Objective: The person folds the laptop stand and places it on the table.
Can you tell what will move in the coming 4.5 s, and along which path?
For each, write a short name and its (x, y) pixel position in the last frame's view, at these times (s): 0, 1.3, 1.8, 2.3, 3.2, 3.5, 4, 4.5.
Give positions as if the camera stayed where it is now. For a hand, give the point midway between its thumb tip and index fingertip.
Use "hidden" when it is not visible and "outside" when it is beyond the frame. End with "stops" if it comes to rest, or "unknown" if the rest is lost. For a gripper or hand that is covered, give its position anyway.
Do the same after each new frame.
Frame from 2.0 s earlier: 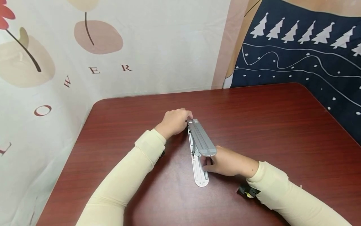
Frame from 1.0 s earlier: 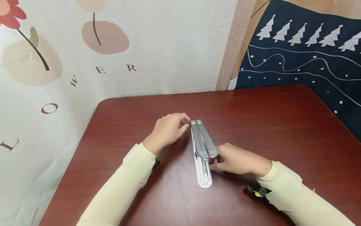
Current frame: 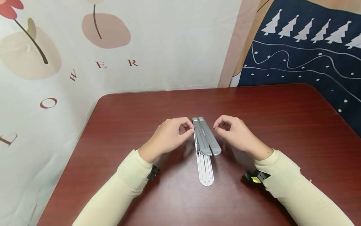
left hand: (188, 131) (192, 137) stops
right hand: (211, 129) (204, 135) stops

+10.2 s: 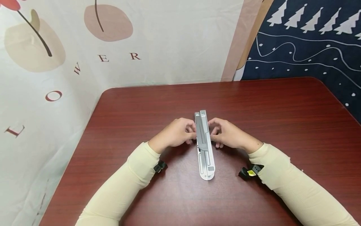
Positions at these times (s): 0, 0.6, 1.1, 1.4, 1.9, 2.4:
left hand: (192, 136) (191, 137) (191, 138) (191, 140) (187, 144) unknown

